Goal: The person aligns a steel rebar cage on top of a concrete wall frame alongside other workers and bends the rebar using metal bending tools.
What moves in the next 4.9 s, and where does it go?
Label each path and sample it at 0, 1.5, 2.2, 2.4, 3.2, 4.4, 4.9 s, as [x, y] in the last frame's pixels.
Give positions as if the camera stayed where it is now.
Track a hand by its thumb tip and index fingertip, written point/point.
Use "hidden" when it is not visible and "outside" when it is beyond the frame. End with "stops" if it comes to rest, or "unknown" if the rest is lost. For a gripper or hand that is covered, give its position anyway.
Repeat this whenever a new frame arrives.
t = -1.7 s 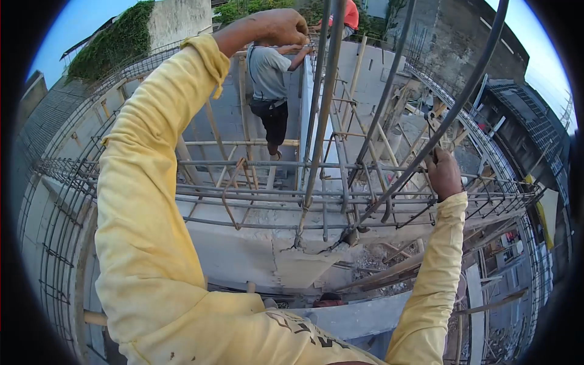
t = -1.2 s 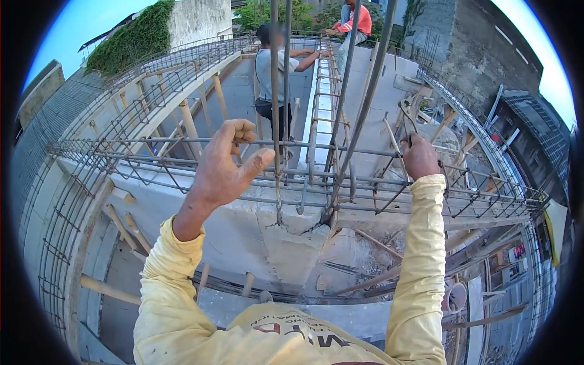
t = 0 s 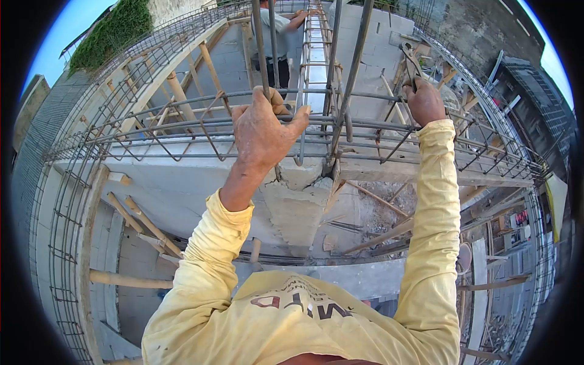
steel pincers: [412, 69] [557, 244] [341, 228] [330, 217] [391, 259] [450, 282] [479, 283]
left hand: [305, 114]/[277, 103] [312, 235]/[319, 223] [315, 217]/[325, 217] [314, 214]/[322, 217] [388, 228]/[389, 233] [473, 217]/[467, 226] [498, 218]/[492, 220]

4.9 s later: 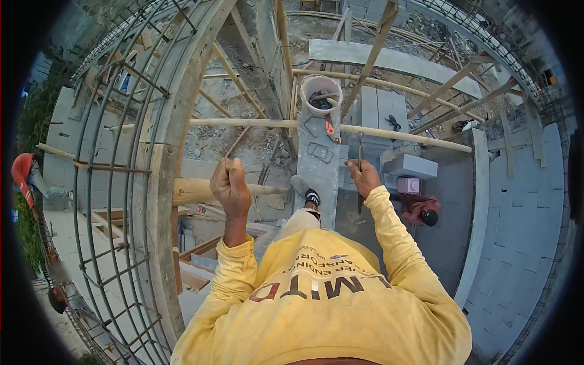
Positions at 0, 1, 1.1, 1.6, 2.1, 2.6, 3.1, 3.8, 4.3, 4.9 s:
steel pincers: [360, 162] [258, 68] [263, 59] [265, 72] [266, 69] [266, 69] [262, 85] [226, 160] [239, 321] [316, 362]
rusty steel pipe: hidden hidden hidden hidden outside outside hidden [214, 16] [209, 282] [236, 340]
chrome-handled rebar bending key: hidden hidden hidden hidden outside outside outside outside [230, 324] [312, 360]
left hand: [240, 162]/[240, 179] [259, 57]/[262, 67] [265, 53]/[265, 62] [269, 67]/[270, 75] [271, 64]/[273, 72] [271, 64]/[272, 72] [267, 79]/[268, 87] [234, 150]/[231, 150] [223, 315]/[214, 307] outside
right hand: [348, 166]/[348, 167] outside outside outside outside outside unknown

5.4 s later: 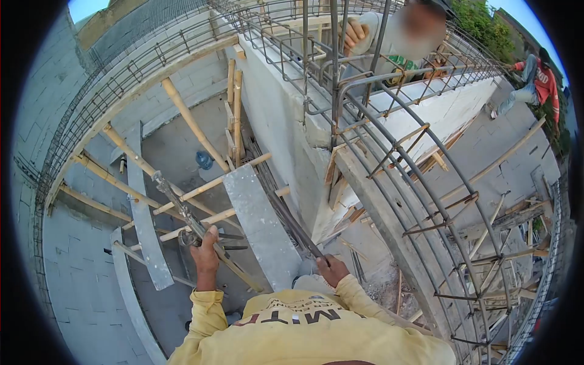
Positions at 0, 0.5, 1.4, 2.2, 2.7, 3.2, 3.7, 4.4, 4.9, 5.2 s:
steel pincers: [204, 240] [220, 186] [251, 116] [265, 152] [263, 167] [258, 155] [260, 165] [259, 183] [258, 175] [264, 173]
rusty steel pipe: [312, 246] [300, 170] [303, 176] [282, 144] [292, 179] [287, 192] [280, 248] [286, 255] [300, 251] [307, 255]
chrome-handled rebar bending key: [206, 237] [219, 178] [263, 118] [278, 155] [270, 179] [259, 167] [262, 175] [260, 196] [262, 185] [267, 181]
left hand: [212, 230]/[210, 228] [231, 180]/[228, 177] [260, 129]/[260, 121] [270, 171]/[280, 163] [260, 179]/[266, 173] [247, 161]/[256, 162] [250, 169]/[257, 168] [252, 186]/[258, 184] [252, 181]/[258, 178] [259, 180]/[263, 175]
right hand: [317, 261]/[323, 262] [311, 207]/[319, 208] [281, 186]/[290, 203] [286, 177]/[293, 182] [276, 193]/[282, 194] [269, 192]/[271, 195] [260, 231]/[251, 231] [258, 248]/[253, 251] [279, 233]/[270, 240] [275, 246]/[268, 251]

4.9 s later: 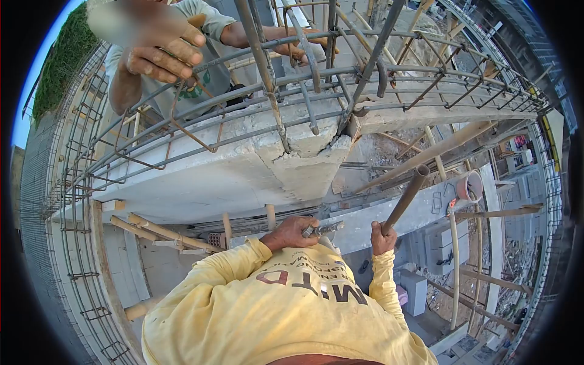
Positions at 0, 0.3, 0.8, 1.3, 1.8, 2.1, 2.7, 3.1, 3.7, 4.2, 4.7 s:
steel pincers: [309, 232] [309, 224] [314, 235] [280, 234] [291, 233] [302, 226] [347, 214] [335, 196] [304, 191] [353, 160] [356, 149]
rusty steel pipe: [401, 204] [387, 202] [369, 242] [376, 225] [368, 223] stops
chrome-handled rebar bending key: [325, 229] [322, 222] [324, 239] [282, 231] [291, 232] [303, 223] [351, 211] [343, 192] [383, 176] [391, 139] [392, 130]
left hand: [316, 239]/[313, 232] [318, 232]/[312, 226] [318, 243]/[317, 234] [283, 243]/[280, 240] [294, 244]/[294, 241] [307, 236]/[305, 233] [360, 219]/[354, 217] [362, 207]/[353, 210] [329, 189]/[325, 198] [379, 158]/[372, 150] [365, 122]/[372, 135]
right hand: [374, 223]/[375, 234] [367, 231]/[369, 239] [355, 257]/[356, 258] [360, 232]/[364, 234] [355, 230]/[359, 231] [355, 231]/[355, 231] [335, 234]/[345, 224] [340, 230]/[346, 229] [391, 216]/[403, 210] [435, 160]/[438, 149] [453, 154]/[461, 137]

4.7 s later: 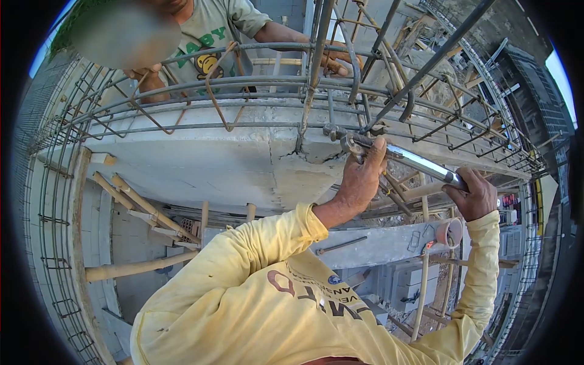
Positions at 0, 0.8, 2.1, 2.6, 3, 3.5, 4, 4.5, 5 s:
steel pincers: [367, 162] [176, 115] [217, 80] [214, 82] [216, 77] [201, 165] [275, 143] [281, 138] [280, 138]
chrome-handled rebar bending key: [401, 155] [398, 161] [372, 195] [334, 211] [354, 205] [353, 198] [322, 185] [337, 199] [376, 198]
left hand: [382, 141]/[384, 154] [227, 99]/[223, 99] [216, 91]/[197, 86] [207, 96]/[194, 89] [210, 90]/[197, 83] [231, 172]/[236, 157] [305, 138]/[296, 123] [307, 138]/[303, 127] [306, 134]/[305, 128]
right hand: [449, 189]/[459, 175] [447, 201]/[465, 195] [389, 263]/[417, 272] [321, 287]/[348, 303] [361, 281]/[394, 284] [353, 254]/[360, 269] [310, 237]/[312, 248] [323, 243]/[321, 249] [370, 238]/[370, 246]

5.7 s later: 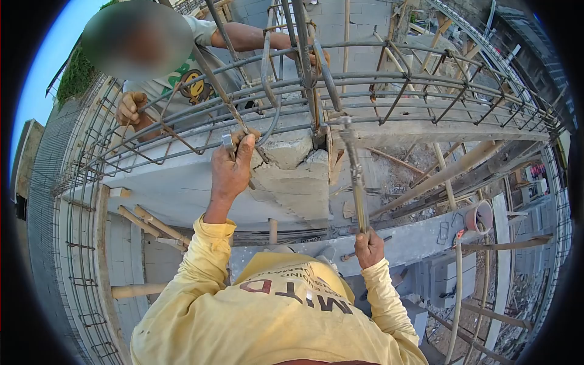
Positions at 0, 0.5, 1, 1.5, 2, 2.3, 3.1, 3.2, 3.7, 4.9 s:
chrome-handled rebar bending key: [358, 182] [347, 181] [333, 174] [337, 171] [338, 178] [366, 174] [355, 154] [358, 152] [334, 169] [349, 155]
right hand: [357, 236]/[358, 238] [355, 232]/[360, 234] [340, 229]/[341, 232] [339, 230]/[342, 235] [329, 231]/[336, 234] [337, 228]/[342, 229] [341, 216]/[346, 214] [333, 215]/[337, 212] [333, 215]/[337, 209] [352, 216]/[359, 210]

